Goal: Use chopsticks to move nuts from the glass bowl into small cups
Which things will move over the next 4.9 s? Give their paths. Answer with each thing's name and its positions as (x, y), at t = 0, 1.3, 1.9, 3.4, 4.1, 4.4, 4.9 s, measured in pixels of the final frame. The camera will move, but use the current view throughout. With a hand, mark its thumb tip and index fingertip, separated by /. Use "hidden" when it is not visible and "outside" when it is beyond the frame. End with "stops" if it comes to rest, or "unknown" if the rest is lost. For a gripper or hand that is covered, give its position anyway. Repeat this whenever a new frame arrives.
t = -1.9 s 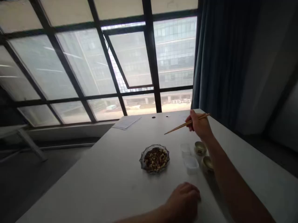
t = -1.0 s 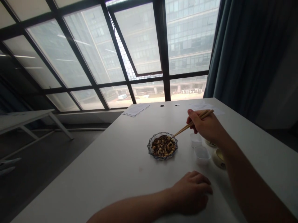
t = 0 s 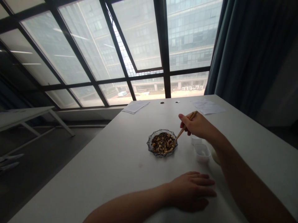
pair of wooden chopsticks: (185, 127) (183, 126) (180, 126) (174, 128) (212, 113) (215, 114) (214, 115)
small dark nut: hidden hidden hidden hidden (189, 126) (197, 128) (198, 130)
right hand: (178, 115)/(181, 128) (175, 116)/(179, 129) (174, 117)/(177, 128) (171, 118)/(174, 128) (206, 101)/(206, 112) (209, 102)/(210, 112) (205, 102)/(209, 113)

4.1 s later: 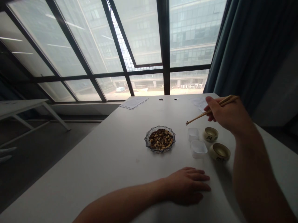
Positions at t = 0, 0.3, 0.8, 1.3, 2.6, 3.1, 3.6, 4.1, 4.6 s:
pair of wooden chopsticks: (211, 110) (214, 111) (212, 112) (211, 113) (180, 122) (172, 127) (169, 129) (169, 128) (180, 123)
small dark nut: (187, 123) (195, 125) (196, 127) (196, 127) hidden hidden hidden hidden hidden
right hand: (206, 98)/(205, 109) (209, 99)/(209, 110) (205, 100)/(207, 111) (203, 101)/(206, 110) (173, 114)/(177, 124) (163, 123)/(173, 133) (161, 125)/(170, 132) (162, 124)/(169, 133) (172, 116)/(177, 124)

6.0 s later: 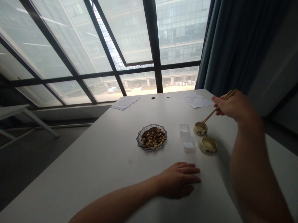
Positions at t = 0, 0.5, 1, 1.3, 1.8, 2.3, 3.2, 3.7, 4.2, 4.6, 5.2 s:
pair of wooden chopsticks: (218, 107) (218, 106) (205, 103) (193, 105) (173, 116) (163, 125) (164, 125) (181, 112) (200, 105) (197, 110) (196, 108)
small dark nut: hidden hidden hidden hidden hidden hidden hidden (166, 124) (182, 117) (186, 125) hidden
right hand: (211, 100)/(214, 104) (210, 99)/(214, 103) (199, 94)/(199, 101) (186, 94)/(188, 104) (164, 109)/(169, 119) (154, 120)/(162, 130) (155, 119)/(165, 130) (174, 101)/(178, 113) (194, 92)/(195, 103) (189, 100)/(194, 108) (188, 98)/(192, 107)

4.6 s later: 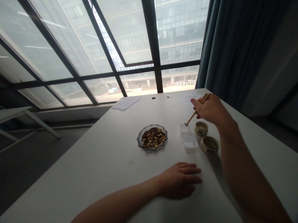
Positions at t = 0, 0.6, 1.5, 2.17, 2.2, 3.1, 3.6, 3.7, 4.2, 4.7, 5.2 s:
pair of wooden chopsticks: (197, 110) (196, 107) (178, 115) (174, 117) (172, 119) (165, 126) (166, 123) (169, 121) (166, 125) (164, 125) (171, 120)
right hand: (189, 100)/(194, 108) (188, 97)/(192, 107) (171, 106)/(175, 116) (166, 109)/(171, 120) (165, 110)/(170, 121) (158, 120)/(165, 129) (161, 116)/(169, 126) (163, 114)/(170, 124) (159, 120)/(166, 128) (156, 120)/(166, 128) (164, 111)/(171, 121)

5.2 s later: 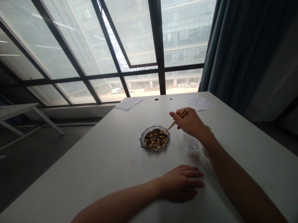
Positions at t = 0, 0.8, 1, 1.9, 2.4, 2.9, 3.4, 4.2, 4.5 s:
pair of wooden chopsticks: (176, 121) (169, 128) (170, 127) (172, 128) (180, 123) (210, 113) (216, 109) (170, 127) (169, 128)
small pale nut: hidden hidden hidden hidden (167, 133) (200, 129) hidden hidden hidden
right hand: (169, 113)/(175, 123) (161, 125)/(168, 133) (162, 122)/(170, 130) (162, 128)/(171, 135) (171, 122)/(179, 128) (201, 109)/(206, 115) (208, 101)/(210, 105) (162, 122)/(169, 130) (163, 122)/(171, 131)

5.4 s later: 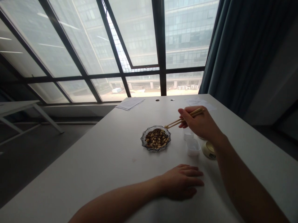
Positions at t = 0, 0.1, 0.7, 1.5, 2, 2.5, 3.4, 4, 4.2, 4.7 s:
pair of wooden chopsticks: (185, 119) (191, 115) (216, 107) (206, 111) (203, 123) (204, 119) (230, 102) (271, 94) (276, 92) (278, 95)
plump golden nut: (166, 127) (169, 124) (187, 117) (177, 120) (189, 140) (189, 147) stops
left hand: (197, 194)/(206, 187) (197, 194)/(206, 188) (197, 194)/(205, 187) (196, 193)/(206, 187) (197, 194)/(206, 187) (196, 194)/(206, 187) (206, 181)/(215, 176) (205, 138)/(207, 128) (202, 137)/(210, 126) (202, 134)/(211, 123)
right hand: (176, 110)/(180, 119) (182, 106)/(185, 115) (208, 95)/(209, 104) (196, 100)/(198, 109) (190, 116)/(199, 126) (192, 111)/(198, 120) (224, 86)/(219, 99) (258, 80)/(244, 90) (276, 72)/(255, 88) (270, 78)/(254, 93)

